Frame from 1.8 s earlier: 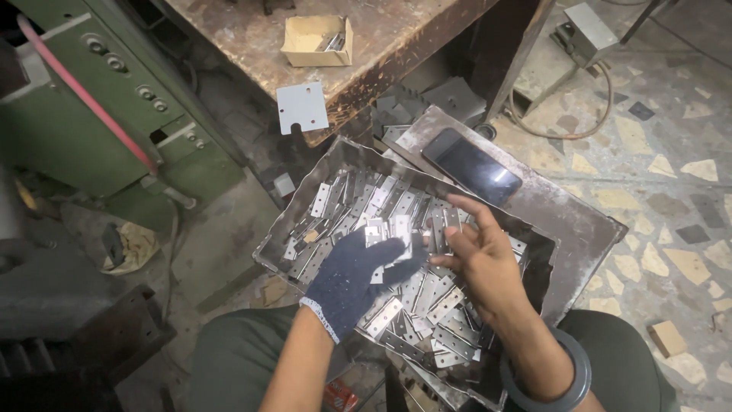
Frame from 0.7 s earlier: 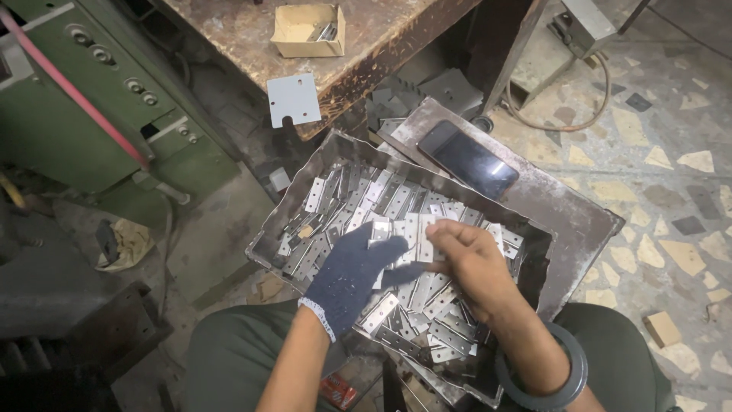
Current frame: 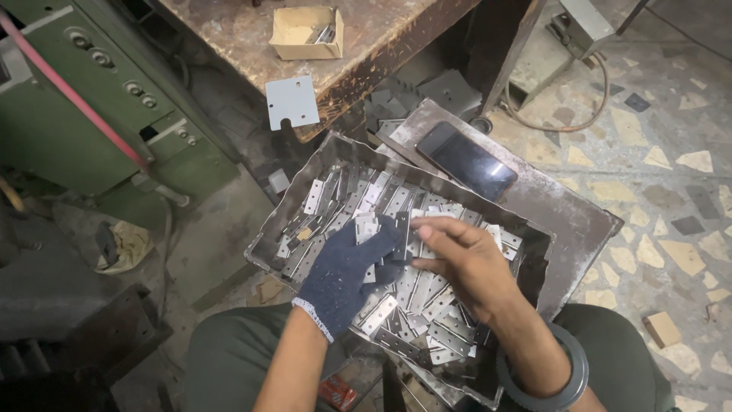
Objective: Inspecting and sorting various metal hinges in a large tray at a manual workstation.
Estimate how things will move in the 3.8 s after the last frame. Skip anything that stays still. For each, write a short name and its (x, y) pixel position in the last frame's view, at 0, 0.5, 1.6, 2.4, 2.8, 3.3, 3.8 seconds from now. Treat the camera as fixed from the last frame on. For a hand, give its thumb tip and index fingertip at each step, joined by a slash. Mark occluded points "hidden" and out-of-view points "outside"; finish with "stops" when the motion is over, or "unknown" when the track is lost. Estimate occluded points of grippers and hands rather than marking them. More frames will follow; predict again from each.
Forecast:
handful of metal hinge leaves: (375, 232) (385, 237) (375, 232) (387, 241) (384, 239) (387, 237) (382, 231)
stack of assembled metal hinges: (429, 229) (430, 230) (428, 230) (441, 228) (435, 224) (435, 227) (445, 224)
left hand: (391, 233)/(398, 232) (408, 250)/(416, 243) (394, 241)/(404, 234) (401, 279)/(408, 243) (408, 250)/(415, 244) (407, 246)/(415, 240) (390, 234)/(405, 225)
right hand: (427, 232)/(418, 223) (418, 243)/(412, 236) (423, 235)/(414, 230) (435, 228)/(430, 229) (429, 230)/(419, 226) (426, 235)/(419, 232) (450, 216)/(444, 196)

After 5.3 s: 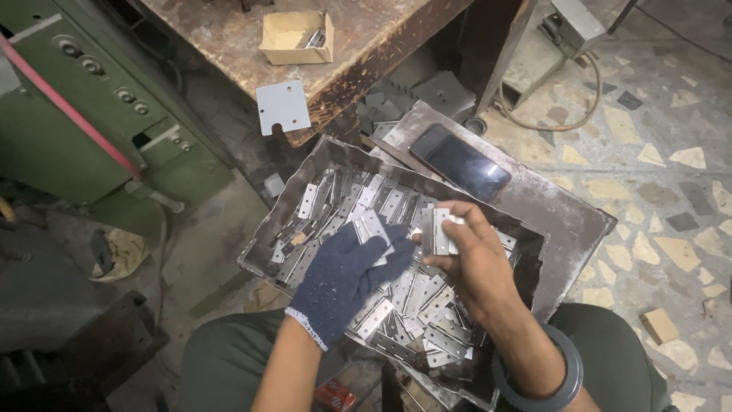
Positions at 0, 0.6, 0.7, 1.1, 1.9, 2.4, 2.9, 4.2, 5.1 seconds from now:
handful of metal hinge leaves: (371, 231) (373, 236) (375, 238) (368, 232) (379, 234) (379, 236) (335, 221) (382, 240) (384, 238)
stack of assembled metal hinges: (440, 231) (430, 226) (428, 227) (427, 234) (431, 239) (420, 238) (410, 269) hidden hidden
left hand: (382, 248)/(396, 232) (401, 245)/(404, 242) (406, 250)/(407, 244) (380, 239)/(393, 231) (392, 240)/(402, 239) (394, 246)/(404, 243) (349, 235)/(348, 209) (399, 251)/(403, 243) (390, 246)/(399, 243)
right hand: (448, 221)/(439, 209) (417, 240)/(413, 230) (414, 242)/(412, 232) (433, 222)/(421, 225) (415, 242)/(409, 237) (420, 239)/(410, 238) (423, 277)/(409, 278) (415, 246)/(412, 227) (419, 242)/(413, 216)

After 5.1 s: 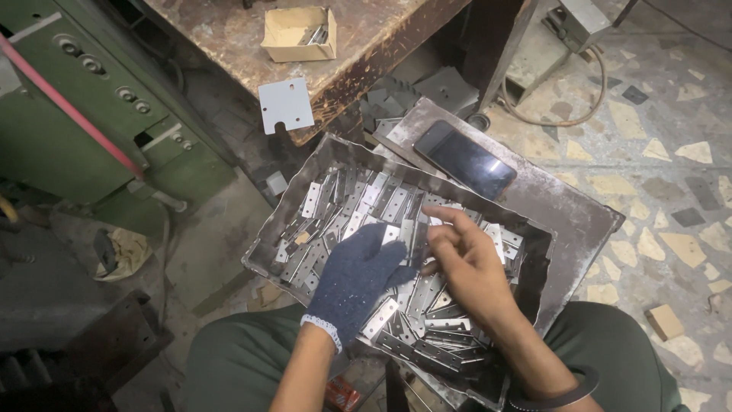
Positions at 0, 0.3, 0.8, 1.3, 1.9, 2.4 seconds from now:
right hand: (426, 240)/(421, 213) (422, 242)/(421, 213) (434, 234)/(432, 207) (420, 243)/(418, 237) (416, 251)/(411, 240) (415, 259)/(413, 234)

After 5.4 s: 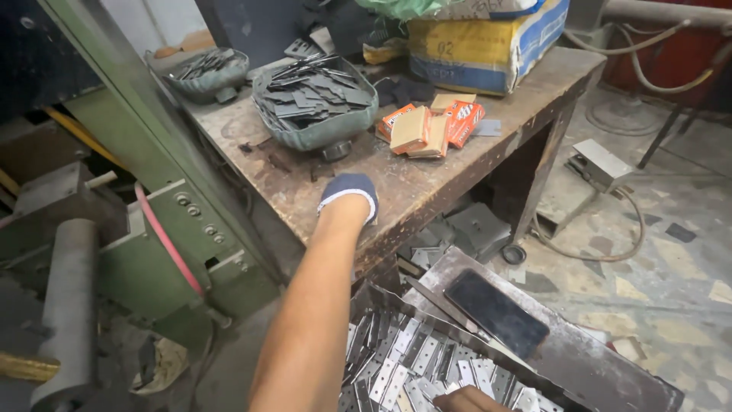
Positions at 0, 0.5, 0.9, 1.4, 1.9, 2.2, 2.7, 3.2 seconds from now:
handful of metal hinge leaves: hidden (488, 144) (420, 184) (441, 348) (403, 397) (409, 398) (409, 387) hidden
left hand: (366, 203)/(363, 192) (463, 178)/(474, 171) (422, 188)/(428, 187) (448, 368)/(450, 353) (424, 411)/(439, 400) (427, 411)/(439, 402) (399, 394)/(406, 368) (425, 411)/(439, 393)

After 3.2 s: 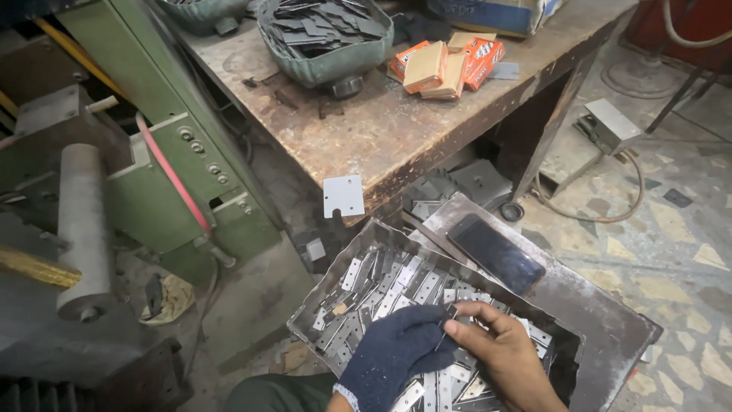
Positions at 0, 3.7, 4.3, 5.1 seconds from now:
small cardboard box full of pins: (426, 66) (413, 129) (407, 129) (399, 130)
left hand: (432, 326)/(444, 314) (403, 124)/(395, 124) (420, 118)/(411, 114) (384, 101)/(383, 116)

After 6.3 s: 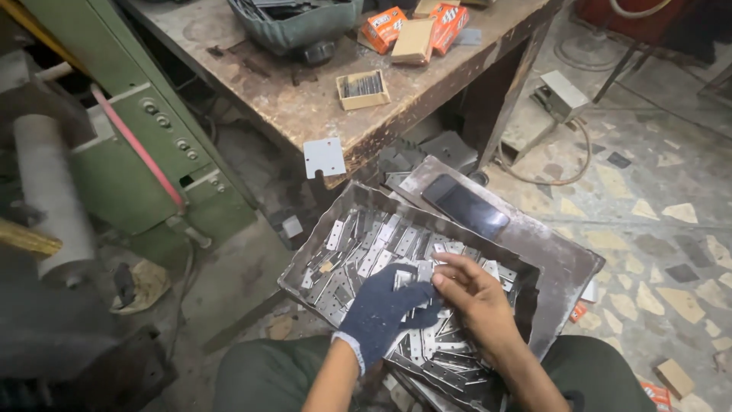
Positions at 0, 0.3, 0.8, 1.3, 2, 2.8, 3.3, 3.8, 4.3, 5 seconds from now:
silver metal hinge: (426, 275) (433, 284) (434, 279) (436, 283) (445, 281) hidden hidden hidden hidden hidden
left hand: (425, 286)/(430, 277) (425, 295)/(435, 289) (428, 294)/(434, 287) (431, 294)/(431, 291) (412, 296)/(418, 287) (423, 283)/(426, 285) (421, 282)/(424, 277) (420, 284)/(423, 276) (422, 287)/(427, 280) (432, 304)/(439, 286)
right hand: (440, 281)/(437, 257) (443, 283)/(442, 267) (441, 284)/(434, 265) (440, 287)/(433, 269) (450, 281)/(455, 255) (440, 297)/(432, 290) stops

